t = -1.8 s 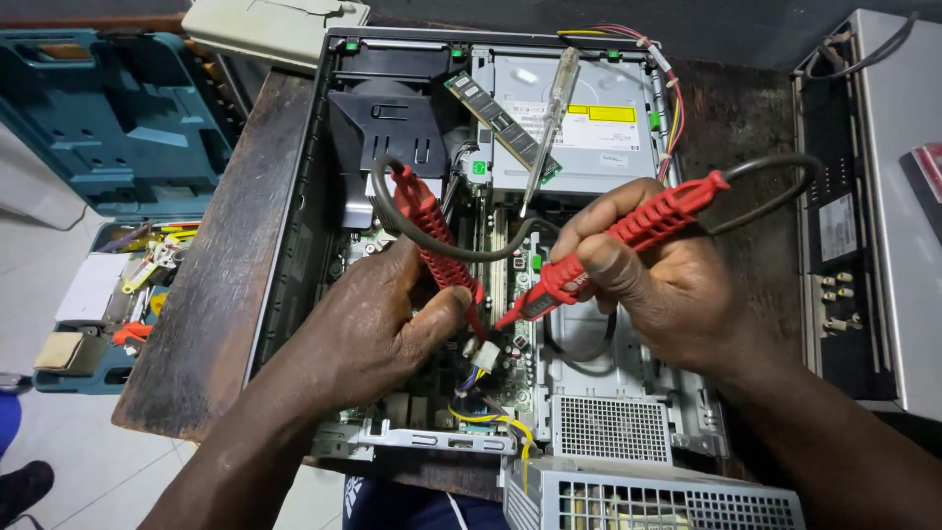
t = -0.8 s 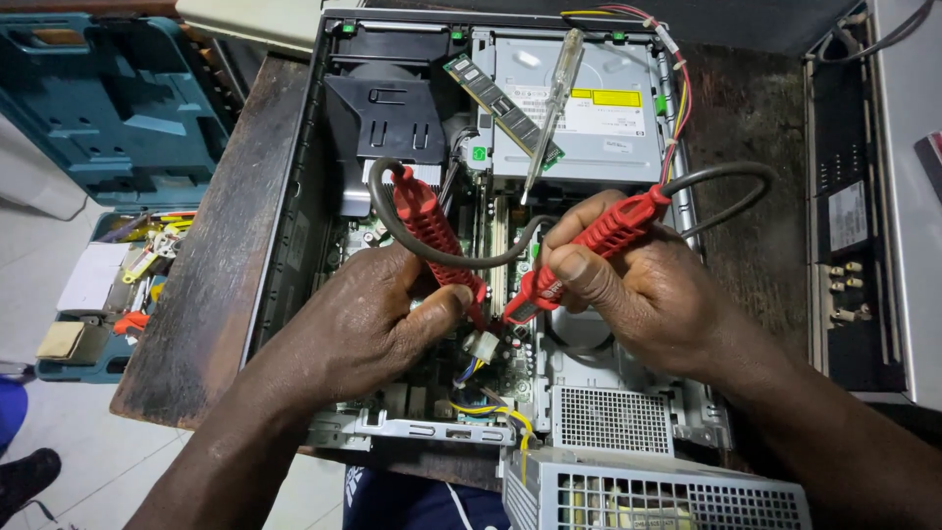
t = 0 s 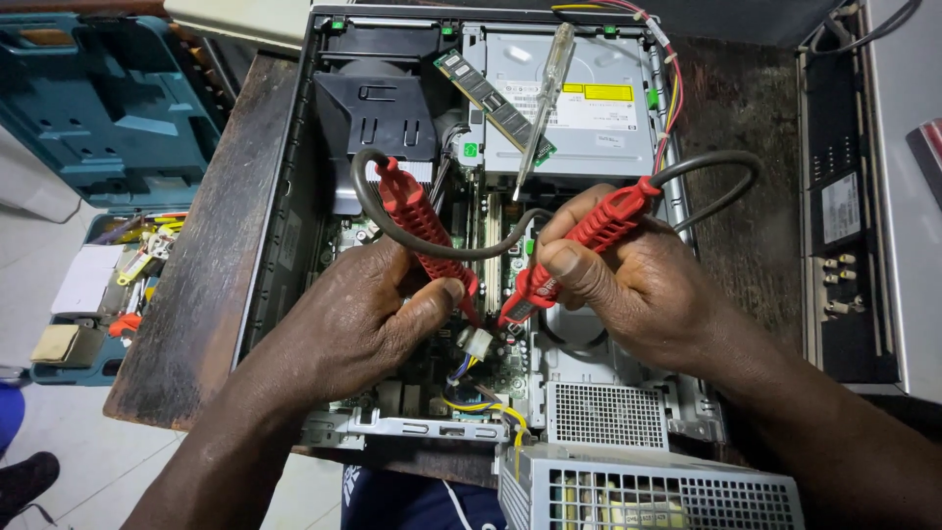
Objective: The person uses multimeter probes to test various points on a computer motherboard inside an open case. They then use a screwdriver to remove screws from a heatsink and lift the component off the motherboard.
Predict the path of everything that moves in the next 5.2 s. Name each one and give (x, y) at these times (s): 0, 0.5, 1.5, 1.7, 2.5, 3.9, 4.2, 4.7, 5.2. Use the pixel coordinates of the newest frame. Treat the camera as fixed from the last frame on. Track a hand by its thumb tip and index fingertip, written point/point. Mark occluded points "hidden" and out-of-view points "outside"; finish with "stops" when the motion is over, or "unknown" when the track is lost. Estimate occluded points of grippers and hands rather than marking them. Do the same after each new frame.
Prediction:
red test probe: (424, 233) (424, 234) (409, 251) (394, 259) (386, 256) stops
red test probe with indicator panel: (580, 247) (579, 250) (575, 254) (576, 253) (574, 256) (570, 265) (576, 260) (569, 266) (567, 271)
left hand: (452, 282)/(458, 282) (455, 284)/(466, 288) (457, 300)/(461, 304) (441, 301)/(440, 299) (431, 291)/(427, 294) (431, 292)/(441, 290) stops
right hand: (551, 249)/(542, 253) (550, 253)/(542, 258) (545, 261)/(538, 262) (549, 259)/(540, 258) (545, 265)/(537, 262) (543, 278)/(538, 269) (546, 273)/(540, 263) (539, 284)/(537, 273) (537, 292)/(531, 281)

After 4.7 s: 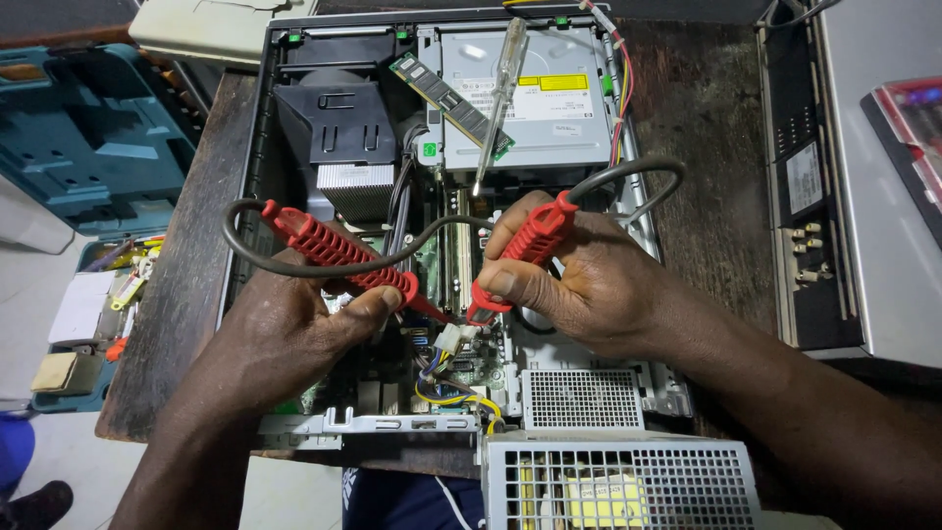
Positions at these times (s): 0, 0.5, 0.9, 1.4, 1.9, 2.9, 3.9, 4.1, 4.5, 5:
red test probe with indicator panel: (523, 253) (520, 258) (517, 258) (506, 251) (508, 251) (506, 257) (507, 272) (507, 272) (507, 272) (513, 266)
right hand: (493, 273)/(495, 263) (490, 281)/(489, 271) (481, 305)/(484, 271) (485, 292)/(472, 236) (486, 293)/(467, 217) (486, 299)/(477, 273) (485, 320)/(461, 217) (485, 319)/(462, 223) (484, 320)/(460, 222) (489, 312)/(470, 212)

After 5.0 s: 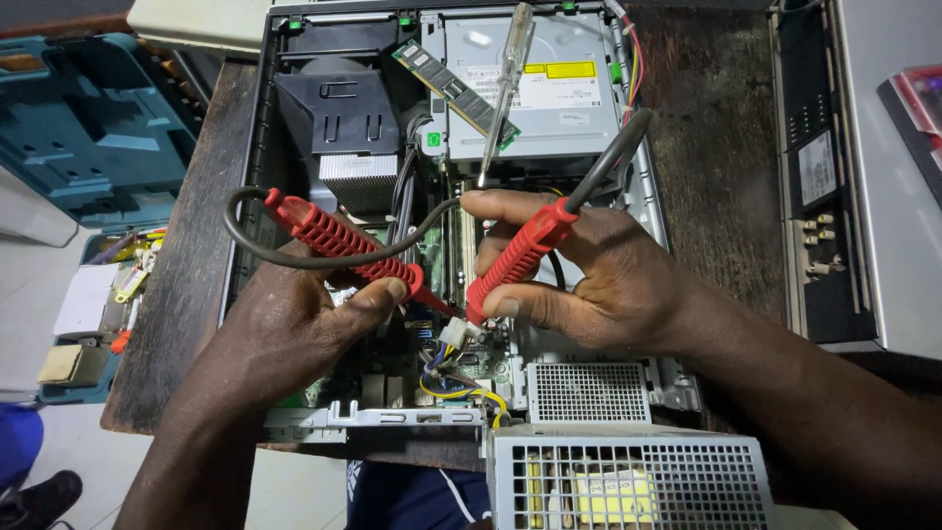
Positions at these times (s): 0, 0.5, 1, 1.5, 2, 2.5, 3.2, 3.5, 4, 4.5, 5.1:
red test probe with indicator panel: (520, 258) (512, 263) (510, 269) (510, 269) (510, 269) (526, 240) (549, 216) (549, 210) (542, 226) (521, 247) (517, 253)
right hand: (495, 304)/(475, 202) (489, 313)/(467, 211) (491, 318)/(464, 215) (489, 321)/(461, 229) (489, 321)/(460, 232) (500, 280)/(490, 221) (508, 243)/(519, 213) (509, 233)/(523, 204) (502, 258)/(513, 233) (486, 288)/(497, 266) (488, 294)/(494, 265)

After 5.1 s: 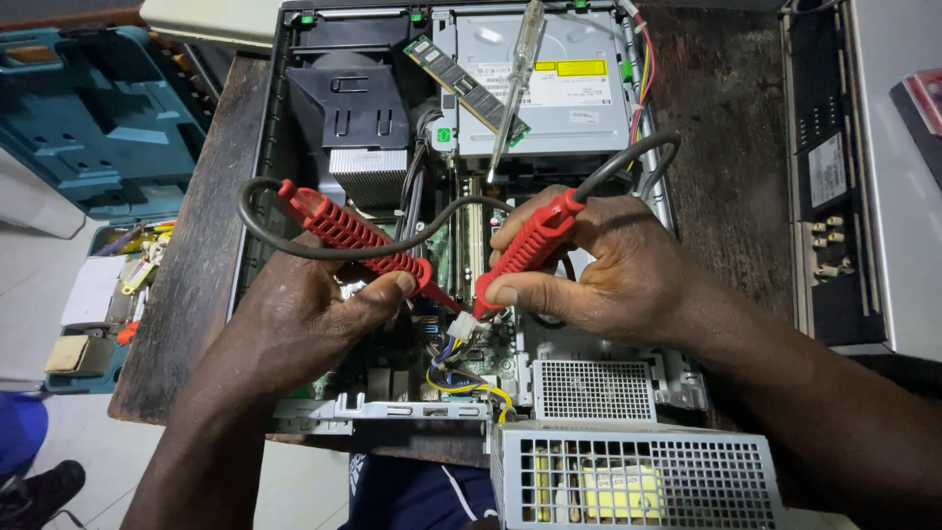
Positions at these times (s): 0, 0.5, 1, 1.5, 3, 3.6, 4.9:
red test probe: (359, 240) (336, 219) (377, 110) (327, 69) (297, 108) (276, 59) outside
red test probe with indicator panel: (527, 250) (599, 177) (596, 175) (593, 178) outside (340, 84) outside
left hand: (409, 274)/(418, 273) (389, 252)/(396, 261) (419, 161)/(420, 163) (352, 90)/(359, 95) (283, 63)/(311, 112) (261, 25)/(299, 20) (328, 94)/(355, 61)
right hand: (498, 290)/(503, 262) (569, 190)/(566, 176) (569, 174)/(560, 147) (571, 168)/(566, 107) outside (270, 34)/(317, 60) outside

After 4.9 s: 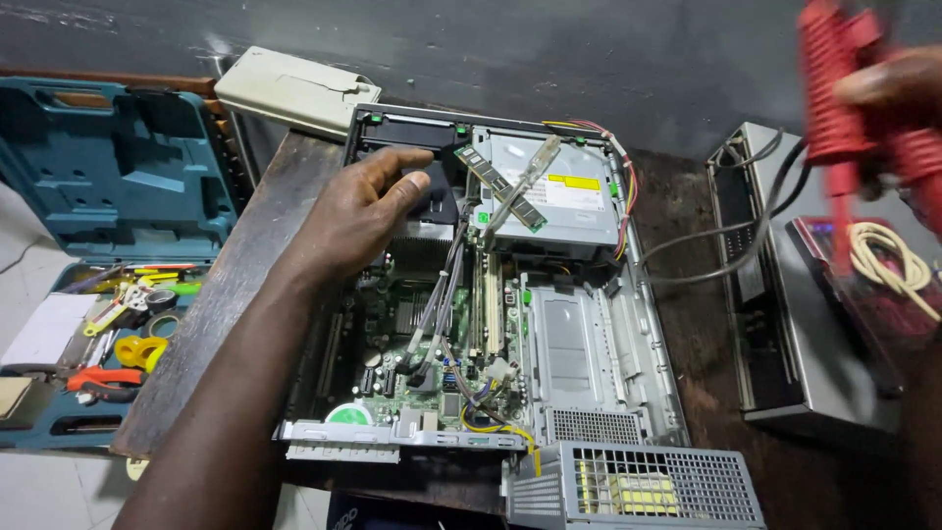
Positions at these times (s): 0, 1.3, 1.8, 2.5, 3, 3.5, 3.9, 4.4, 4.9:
red test probe with indicator panel: (833, 118) (647, 236) (644, 221) (639, 196) (639, 196) (639, 196) (639, 196) hidden hidden
clear-handled screwdriver: (523, 184) (523, 184) (523, 184) (523, 184) (523, 184) (524, 183) (521, 177) (659, 184) (633, 212)
left hand: (424, 181)/(438, 160) (436, 195)/(445, 191) (489, 177)/(484, 176) (469, 172)/(471, 169) (478, 172)/(481, 172) (508, 225)/(475, 224) (490, 203)/(469, 219) (536, 221)/(523, 237) (468, 179)/(454, 191)
right hand: (806, 117)/(802, 136) (653, 210)/(664, 209) (572, 226)/(572, 223) (561, 229)/(561, 221) (567, 220)/(564, 216) (569, 215)/(565, 213) (572, 214)/(568, 213) (669, 162)/(634, 150) (650, 176)/(615, 190)

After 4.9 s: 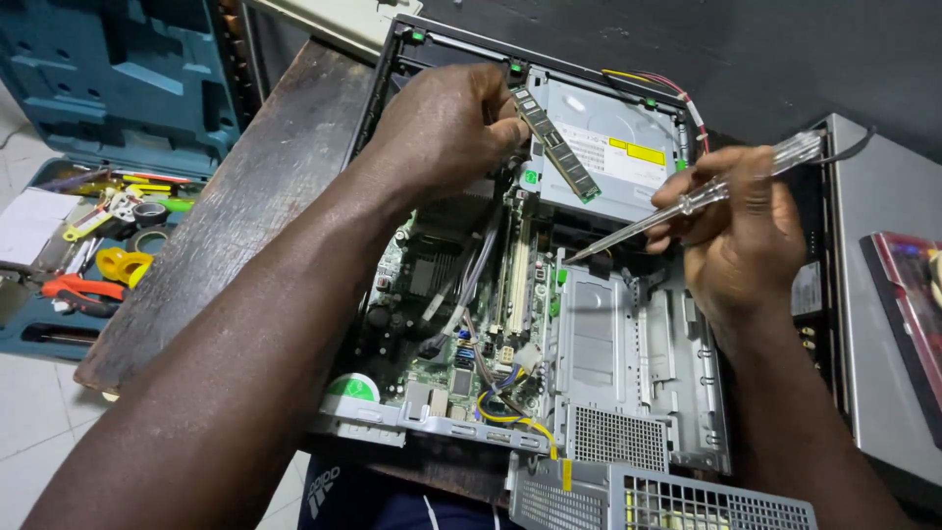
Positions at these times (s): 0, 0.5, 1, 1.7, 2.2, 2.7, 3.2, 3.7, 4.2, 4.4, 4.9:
clear-handled screwdriver: (699, 197) (689, 196) (586, 131) (450, 155) (444, 156) (429, 148) (417, 131) (420, 128) (410, 131) (407, 145) (404, 134)
left hand: (522, 126)/(504, 138) (500, 146)/(498, 146) (377, 134)/(398, 96) (370, 132)/(394, 98) (369, 132)/(394, 94) (369, 132)/(393, 94) (369, 131)/(393, 93) (369, 132)/(392, 93) (369, 134)/(394, 97) (368, 133)/(395, 101) (368, 132)/(392, 110)
right hand: (760, 156)/(701, 167) (748, 157)/(696, 157) (650, 78)/(629, 64) (441, 136)/(448, 106) (433, 146)/(440, 117) (410, 160)/(408, 131) (381, 160)/(400, 120) (377, 151)/(386, 92) (369, 139)/(385, 106) (395, 123)/(379, 84) (365, 145)/(380, 115)

